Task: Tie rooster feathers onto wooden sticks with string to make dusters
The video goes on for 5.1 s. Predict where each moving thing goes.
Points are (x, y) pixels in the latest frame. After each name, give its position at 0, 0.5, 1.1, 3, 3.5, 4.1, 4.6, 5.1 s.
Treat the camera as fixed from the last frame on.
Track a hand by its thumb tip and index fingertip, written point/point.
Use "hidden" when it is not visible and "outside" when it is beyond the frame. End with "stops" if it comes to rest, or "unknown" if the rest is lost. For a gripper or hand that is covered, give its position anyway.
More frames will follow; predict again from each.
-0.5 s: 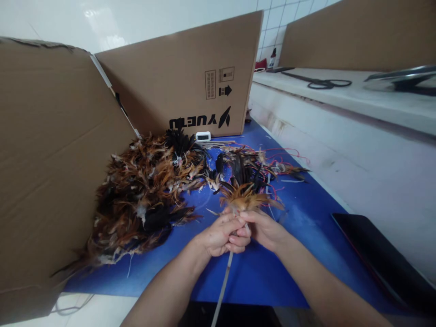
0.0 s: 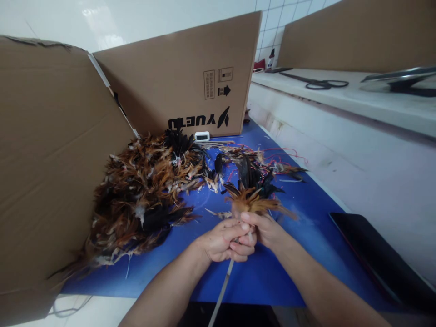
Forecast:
feather duster on wooden stick: (242, 215) (247, 221) (244, 220) (232, 214) (229, 214) (225, 210) (228, 208) (230, 208)
dark brown feather tuft: hidden hidden hidden (178, 188) (178, 187) (214, 202) (239, 218) (247, 196)
left hand: (251, 227)/(247, 234) (251, 227)/(252, 234) (253, 223)/(257, 235) (243, 226)/(235, 226) (243, 227)/(234, 225) (237, 213)/(235, 218) (241, 214)/(234, 218) (241, 212)/(243, 219)
right hand: (240, 213)/(243, 222) (240, 211)/(246, 225) (235, 209)/(247, 229) (181, 191)/(178, 195) (182, 187)/(183, 190) (226, 200)/(230, 199) (252, 223)/(249, 220) (239, 208)/(245, 213)

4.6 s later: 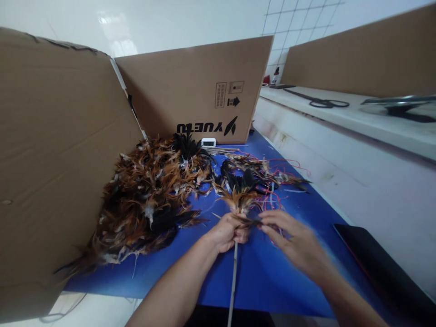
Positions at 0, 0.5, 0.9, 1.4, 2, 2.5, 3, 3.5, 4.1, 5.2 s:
dark brown feather tuft: (249, 223) (258, 201) (257, 203) (255, 203) (252, 202) hidden hidden hidden hidden hidden
tan and white feather tuft: hidden hidden hidden hidden hidden hidden hidden hidden (175, 184) (255, 215)
left hand: (252, 218)/(244, 222) (252, 216)/(253, 224) (251, 216)/(252, 223) (251, 216)/(254, 223) (255, 221)/(253, 225) (258, 222)/(249, 226) (253, 222)/(242, 225) (252, 231)/(245, 229) (250, 230)/(242, 227) (250, 217)/(251, 226)
right hand: (264, 228)/(260, 225) (250, 212)/(255, 219) (248, 215)/(249, 217) (248, 218)/(252, 218) (249, 215)/(253, 218) (243, 214)/(250, 221) (252, 205)/(255, 208) (189, 194)/(180, 198) (178, 186)/(174, 187) (268, 213)/(267, 214)

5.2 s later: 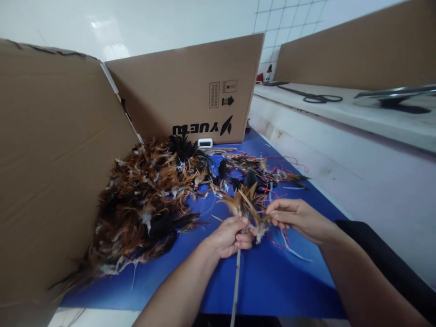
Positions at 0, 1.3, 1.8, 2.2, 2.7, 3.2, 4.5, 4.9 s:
feather duster on wooden stick: (240, 216) (240, 213) (242, 213) (243, 214) (243, 214) (244, 214) (255, 222) (253, 222)
tan and white feather tuft: (255, 216) (252, 201) (253, 204) (251, 202) (249, 203) hidden hidden hidden
left hand: (250, 219)/(251, 228) (248, 212)/(245, 221) (249, 214)/(255, 222) (252, 216)/(253, 223) (253, 217)/(254, 222) (254, 217)/(249, 225) (259, 226)/(263, 244) (259, 219)/(264, 232)
right hand: (268, 214)/(267, 215) (248, 215)/(253, 220) (255, 216)/(254, 218) (252, 215)/(252, 215) (249, 214)/(251, 215) (250, 213)/(252, 217) (245, 213)/(246, 223) (242, 212)/(248, 226)

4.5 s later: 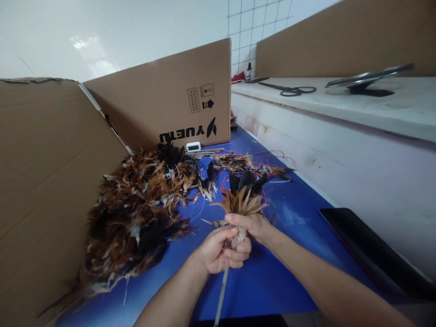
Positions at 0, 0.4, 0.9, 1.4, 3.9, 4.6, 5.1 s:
feather duster on wooden stick: (236, 223) (236, 223) (234, 223) (230, 217) (212, 215) (217, 211) (223, 213)
long black and brown feather tuft: hidden hidden hidden hidden (214, 230) (262, 199) (249, 204)
left hand: (238, 227)/(242, 245) (239, 220)/(247, 232) (246, 228)/(243, 237) (237, 224)/(236, 230) (224, 217)/(223, 223) (222, 214)/(225, 219) (228, 216)/(236, 221)
right hand: (227, 214)/(230, 224) (225, 214)/(232, 227) (224, 217)/(225, 223) (234, 205)/(232, 214) (214, 219)/(210, 216) (243, 201)/(246, 198) (231, 212)/(233, 217)

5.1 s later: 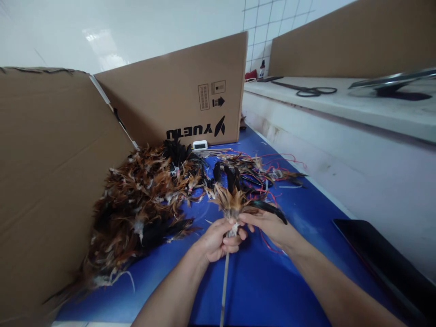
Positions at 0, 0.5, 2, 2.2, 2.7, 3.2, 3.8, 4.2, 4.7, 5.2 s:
feather duster on wooden stick: (230, 216) (232, 217) (223, 210) (214, 207) (213, 208) (198, 202) (200, 202) (203, 200) (209, 202) (214, 207)
small feather scrap: hidden hidden hidden (232, 225) (232, 225) (223, 213) (277, 191) hidden hidden hidden
left hand: (236, 220)/(243, 225) (236, 221)/(245, 228) (228, 215)/(228, 223) (218, 207)/(217, 214) (214, 209)/(214, 216) (200, 203)/(201, 209) (204, 203)/(202, 211) (207, 203)/(206, 209) (212, 205)/(211, 210) (218, 208)/(218, 215)
right hand: (239, 216)/(241, 220) (239, 217)/(241, 219) (266, 192)/(266, 192) (260, 206)/(260, 207) (235, 227)/(230, 221) (223, 214)/(221, 214) (280, 193)/(275, 193) (286, 200)/(276, 199) (282, 200)/(273, 199) (268, 184)/(268, 186)

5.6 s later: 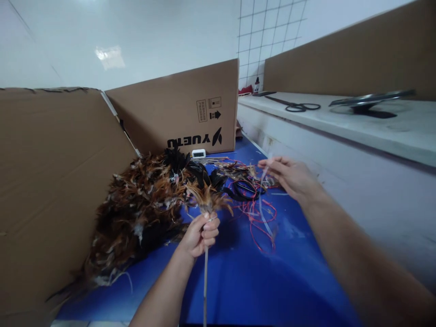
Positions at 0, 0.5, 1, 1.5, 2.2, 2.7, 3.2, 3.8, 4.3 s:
feather duster on wooden stick: (207, 213) (215, 215) (217, 219) (218, 221) (217, 221) (220, 222) (230, 230) (241, 232) (255, 235)
white plastic string: (262, 202) (245, 231) (236, 239) (234, 248) (242, 253) (241, 253) (275, 267) (293, 275) hidden
left hand: (209, 214)/(209, 220) (219, 219)/(218, 226) (222, 220)/(230, 233) (227, 226)/(226, 234) (224, 222)/(229, 232) (228, 225)/(225, 233) (238, 230)/(232, 235) (253, 236)/(243, 240) (256, 251)/(256, 249)
right hand: (266, 162)/(267, 164) (252, 213)/(253, 217) (242, 226)/(244, 235) (234, 228)/(235, 234) (239, 227)/(243, 235) (234, 226)/(238, 234) (247, 226)/(249, 233) (260, 225)/(260, 231) (289, 245)/(285, 250)

